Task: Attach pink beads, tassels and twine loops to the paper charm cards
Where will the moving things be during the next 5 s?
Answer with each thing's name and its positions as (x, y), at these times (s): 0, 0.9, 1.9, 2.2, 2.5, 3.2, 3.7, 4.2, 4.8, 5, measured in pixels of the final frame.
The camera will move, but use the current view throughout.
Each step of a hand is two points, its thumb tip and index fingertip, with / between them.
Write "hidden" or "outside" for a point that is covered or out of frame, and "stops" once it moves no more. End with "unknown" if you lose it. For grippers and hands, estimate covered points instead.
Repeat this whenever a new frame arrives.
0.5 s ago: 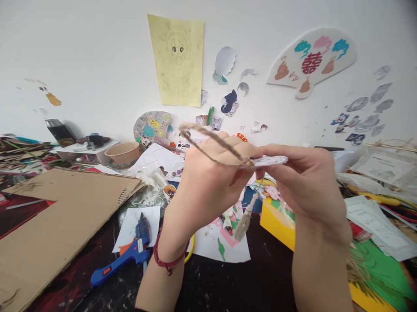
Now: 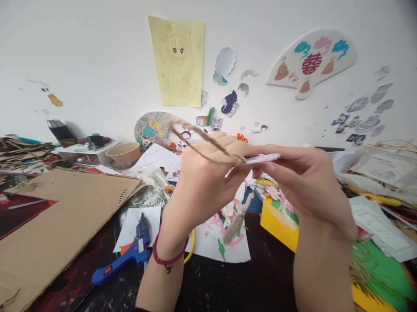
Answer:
cartoon cat charm card with twine loop, pink bead and tassel: (262, 159) (266, 161) (247, 157) (247, 158) (247, 158) (249, 159) (246, 160) (248, 164) (240, 156) (241, 157)
left hand: (249, 155)/(262, 160) (252, 158)/(262, 164) (252, 159)/(257, 161) (255, 159)/(259, 161) (255, 159)/(256, 167) (255, 160)/(261, 161) (251, 159)/(259, 163) (250, 162)/(259, 161) (254, 160)/(261, 166) (256, 162)/(263, 167)
right hand: (256, 163)/(250, 149) (257, 165)/(252, 152) (253, 170)/(245, 148) (253, 171)/(247, 152) (253, 172)/(246, 154) (251, 171)/(246, 150) (250, 169)/(243, 154) (250, 171)/(245, 150) stops

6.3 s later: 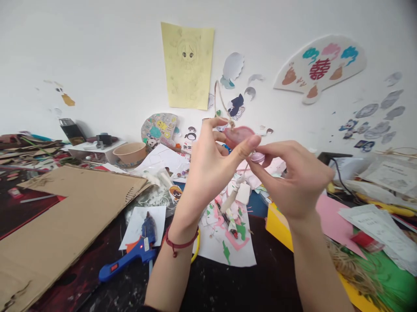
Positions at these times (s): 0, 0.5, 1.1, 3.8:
cartoon cat charm card with twine loop, pink bead and tassel: (240, 136) (234, 130) (242, 134) (282, 152)
left hand: (260, 138)/(233, 124) (238, 135)/(237, 120) (238, 138)/(239, 129) (272, 175)/(267, 160)
right hand: (251, 159)/(249, 153) (239, 159)/(242, 152) (235, 169)/(232, 158) (275, 149)/(272, 144)

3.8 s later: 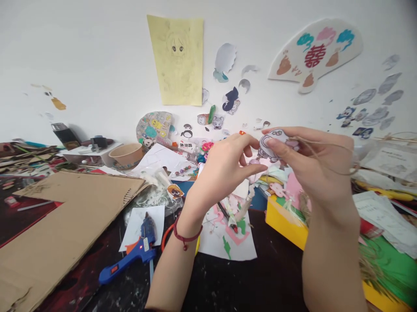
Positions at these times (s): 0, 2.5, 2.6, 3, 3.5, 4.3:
cartoon cat charm card with twine loop, pink bead and tassel: (276, 143) hidden hidden (348, 118) (359, 126) (345, 147)
pink cloud-shaped charm card with twine loop, pink bead and tassel: hidden (300, 156) (304, 142) (328, 87) (312, 94) (242, 147)
left hand: (267, 167)/(262, 152) (293, 153)/(291, 157) (297, 138)/(301, 142) (359, 59)/(352, 77) (366, 37)/(317, 77) (259, 113)/(238, 126)

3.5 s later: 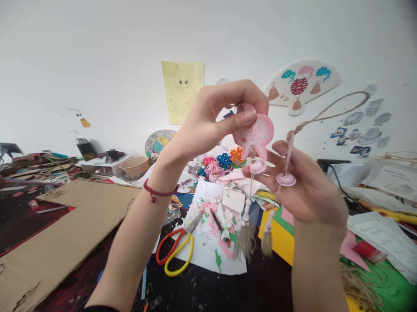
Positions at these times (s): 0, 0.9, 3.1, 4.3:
cartoon cat charm card with twine loop, pink bead and tassel: (289, 152) (281, 166) (260, 171) (353, 155)
pink cloud-shaped charm card with twine loop, pink bead and tassel: (253, 132) (225, 163) (239, 182) (294, 153)
left hand: (268, 107)/(258, 121) (237, 138)/(222, 147) (250, 174)/(225, 162) (288, 208)/(276, 191)
right hand: (284, 145)/(274, 151) (274, 162)/(270, 183) (248, 193)/(241, 168) (295, 162)/(329, 141)

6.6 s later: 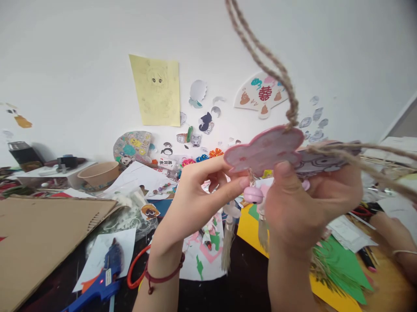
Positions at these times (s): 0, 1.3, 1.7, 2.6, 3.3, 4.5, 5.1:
cartoon cat charm card with twine loop, pink bead and tassel: (326, 159) (321, 160) (321, 160) (298, 164) (282, 143) (264, 155) (237, 193)
pink cloud-shaped charm card with twine loop, pink bead and tassel: (264, 150) (258, 156) (259, 156) (279, 159) (245, 149) (215, 146) (210, 154)
left hand: (255, 181)/(249, 188) (245, 183)/(241, 182) (244, 184)/(241, 182) (257, 189)/(249, 180) (225, 161)/(229, 168) (209, 152)/(207, 160) (205, 151)/(205, 160)
right hand: (269, 160)/(306, 150) (264, 160)/(305, 149) (266, 159)/(307, 149) (274, 156)/(289, 140) (258, 150)/(275, 137) (262, 157)/(268, 155) (235, 180)/(236, 179)

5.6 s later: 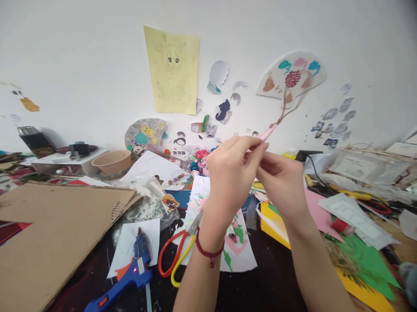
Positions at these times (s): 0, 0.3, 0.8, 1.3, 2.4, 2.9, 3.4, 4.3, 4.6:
pink cloud-shaped charm card with twine loop, pink bead and tassel: (266, 134) (295, 148) (343, 184) (355, 168) (326, 145) (333, 147) stops
left hand: (268, 142)/(267, 149) (275, 153)/(267, 152) (302, 183)/(297, 192) (297, 166)/(295, 172) (300, 164)/(301, 171) (291, 164)/(292, 170) (292, 163)/(291, 169) stops
right hand: (242, 163)/(243, 155) (268, 162)/(268, 152) (306, 173)/(297, 163) (330, 174)/(302, 167) (324, 150)/(306, 152) (318, 153)/(306, 150) (317, 152)/(307, 148) stops

